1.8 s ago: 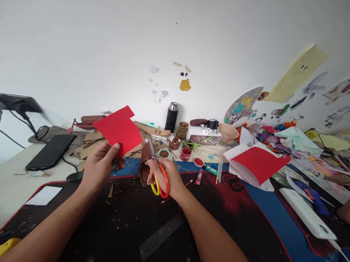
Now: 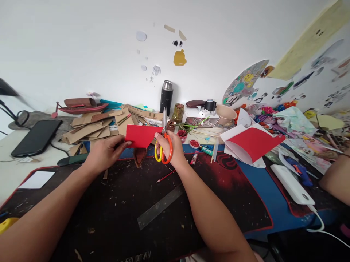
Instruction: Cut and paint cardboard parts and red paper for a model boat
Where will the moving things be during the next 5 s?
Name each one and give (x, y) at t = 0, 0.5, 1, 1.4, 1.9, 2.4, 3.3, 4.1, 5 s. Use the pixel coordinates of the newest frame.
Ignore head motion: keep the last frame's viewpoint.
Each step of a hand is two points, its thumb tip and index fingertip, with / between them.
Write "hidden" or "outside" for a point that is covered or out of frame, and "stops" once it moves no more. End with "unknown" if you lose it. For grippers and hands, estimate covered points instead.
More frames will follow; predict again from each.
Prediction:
scissors with orange and yellow handles: (164, 138) (164, 138) (162, 139) (161, 139) (160, 138) (160, 138) (159, 139) (147, 151) (148, 149)
red corrugated paper sheet: (143, 136) (144, 137) (141, 138) (140, 138) (135, 134) (138, 138) (137, 138) (90, 108) (113, 98)
left hand: (129, 142)/(127, 146) (130, 143)/(127, 148) (133, 148)/(134, 146) (134, 148)/(134, 145) (133, 146)/(133, 141) (135, 148)/(137, 145) (134, 150)/(135, 147) (111, 127)/(105, 134) (129, 121)/(117, 128)
right hand: (153, 131)/(158, 138) (153, 132)/(159, 139) (151, 134)/(156, 141) (149, 136)/(156, 142) (149, 136)/(152, 139) (148, 136)/(153, 140) (150, 137)/(151, 140) (132, 152)/(133, 149) (137, 146)/(138, 151)

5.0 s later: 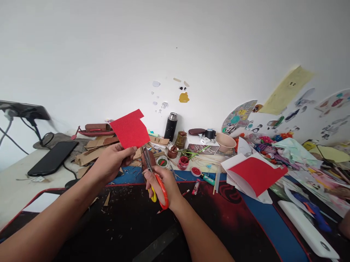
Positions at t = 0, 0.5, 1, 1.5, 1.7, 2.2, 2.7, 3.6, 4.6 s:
scissors with orange and yellow handles: (153, 175) (152, 178) (151, 179) (151, 179) (152, 178) (151, 179) (150, 179) (151, 180) (147, 183)
red corrugated paper sheet: (131, 130) (139, 136) (140, 137) (141, 139) (141, 138) (140, 140) (138, 140) (140, 146) (138, 146)
left hand: (141, 150)/(129, 155) (145, 155)/(136, 161) (146, 159)/(139, 163) (147, 161)/(140, 163) (148, 160)/(141, 162) (147, 158)/(142, 160) (143, 157)/(137, 163) (145, 161)/(139, 167) (142, 166)/(135, 169)
right hand: (144, 172)/(143, 176) (137, 179)/(142, 180) (138, 178)/(142, 182) (137, 178)/(143, 182) (138, 177)/(144, 182) (138, 178)/(146, 183) (139, 179)/(145, 184) (134, 182)/(143, 183) (126, 193)/(138, 187)

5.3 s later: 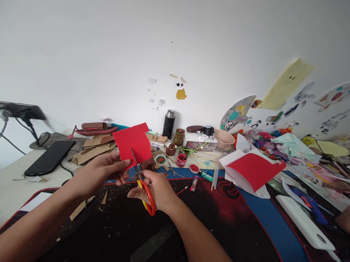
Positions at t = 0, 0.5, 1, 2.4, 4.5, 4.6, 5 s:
scissors with orange and yellow handles: (142, 181) (145, 180) (139, 184) (144, 185) (169, 165) (168, 165) (165, 163)
red corrugated paper sheet: (133, 144) (134, 146) (130, 147) (136, 156) (141, 155) (139, 152) (131, 139)
left hand: (136, 163)/(132, 168) (128, 142)/(124, 148) (127, 144)/(116, 153) (131, 152)/(121, 157) unknown
right hand: (120, 198)/(132, 185) (126, 185)/(139, 184) (117, 206)/(128, 187) (126, 185)/(138, 191) (163, 155)/(163, 160) (160, 156)/(161, 162) (165, 155)/(154, 160)

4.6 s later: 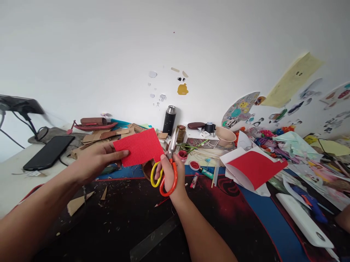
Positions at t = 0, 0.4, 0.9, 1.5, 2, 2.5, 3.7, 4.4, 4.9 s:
scissors with orange and yellow handles: (168, 162) (166, 159) (139, 179) (143, 178) (144, 178) (145, 177) (149, 176) (145, 176) (148, 174)
red corrugated paper sheet: (139, 148) (130, 135) (121, 128) (116, 136) (130, 137) (134, 141) (135, 142) (134, 142) (140, 147)
left hand: (130, 151)/(127, 150) (124, 136)/(122, 136) (114, 132)/(112, 133) (115, 133)/(108, 135) (124, 140)/(120, 139) (128, 144)/(125, 141) (130, 145)/(127, 144) (129, 145)/(126, 141) (135, 150)/(131, 149)
right hand: (160, 152)/(162, 159) (166, 152)/(154, 156) (131, 183)/(125, 179) (128, 181)/(131, 178) (130, 178)/(131, 176) (132, 174)/(133, 179) (133, 173)/(144, 183) (127, 180)/(136, 179) (132, 175)/(137, 177)

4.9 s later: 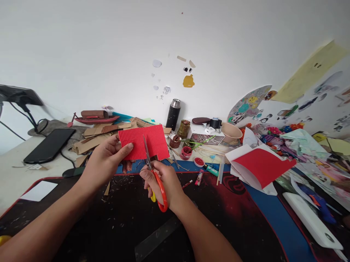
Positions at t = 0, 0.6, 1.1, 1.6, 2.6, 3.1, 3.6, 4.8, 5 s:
scissors with orange and yellow handles: (153, 171) (154, 171) (153, 171) (150, 172) (167, 160) (166, 162) (166, 162) (161, 165) (162, 165)
red corrugated paper sheet: (144, 143) (144, 142) (143, 143) (140, 140) (144, 150) (145, 153) (146, 154) (119, 191) (119, 191)
small red corrugated paper rectangle: hidden hidden hidden hidden hidden (127, 159) (131, 159) (121, 151) (129, 171)
left hand: (139, 145)/(134, 144) (140, 145)/(135, 143) (141, 146)/(136, 144) (135, 141)/(130, 140) (135, 147)/(130, 149) (132, 151)/(127, 153) (136, 152)/(133, 151) (126, 145)/(119, 148) (135, 163)/(126, 168)
right hand: (136, 172)/(141, 174) (138, 169)/(146, 177) (136, 169)/(146, 177) (132, 174)/(139, 176) (163, 150)/(162, 163) (157, 155)/(156, 163) (158, 156)/(157, 163) (150, 158)/(152, 166) (153, 155)/(152, 163)

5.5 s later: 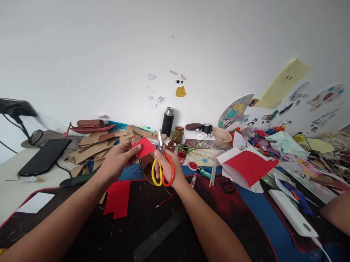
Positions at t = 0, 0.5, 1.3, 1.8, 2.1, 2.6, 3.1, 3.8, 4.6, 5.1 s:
scissors with orange and yellow handles: (162, 156) (170, 158) (169, 158) (165, 160) (163, 161) (161, 164) (160, 166) (160, 167) (170, 158) (168, 160)
small red corrugated paper rectangle: (144, 147) (157, 161) (152, 161) (138, 152) (135, 150) (138, 153) (142, 155) (142, 157) (148, 161) (152, 163)
left hand: (147, 145)/(138, 150) (161, 162)/(153, 164) (154, 157)/(146, 164) (140, 147)/(132, 153) (136, 145)/(128, 151) (139, 148)/(130, 153) (144, 150)/(134, 156) (144, 151)/(137, 157) (151, 156)/(141, 163) (152, 154)/(146, 166)
right hand: (155, 151)/(156, 159) (162, 153)/(161, 156) (161, 154)/(163, 159) (166, 156)/(152, 157) (163, 158)/(151, 162) (151, 164)/(155, 171) (148, 166)/(155, 174) (148, 165)/(156, 174) (162, 153)/(161, 161) (158, 158)/(160, 161)

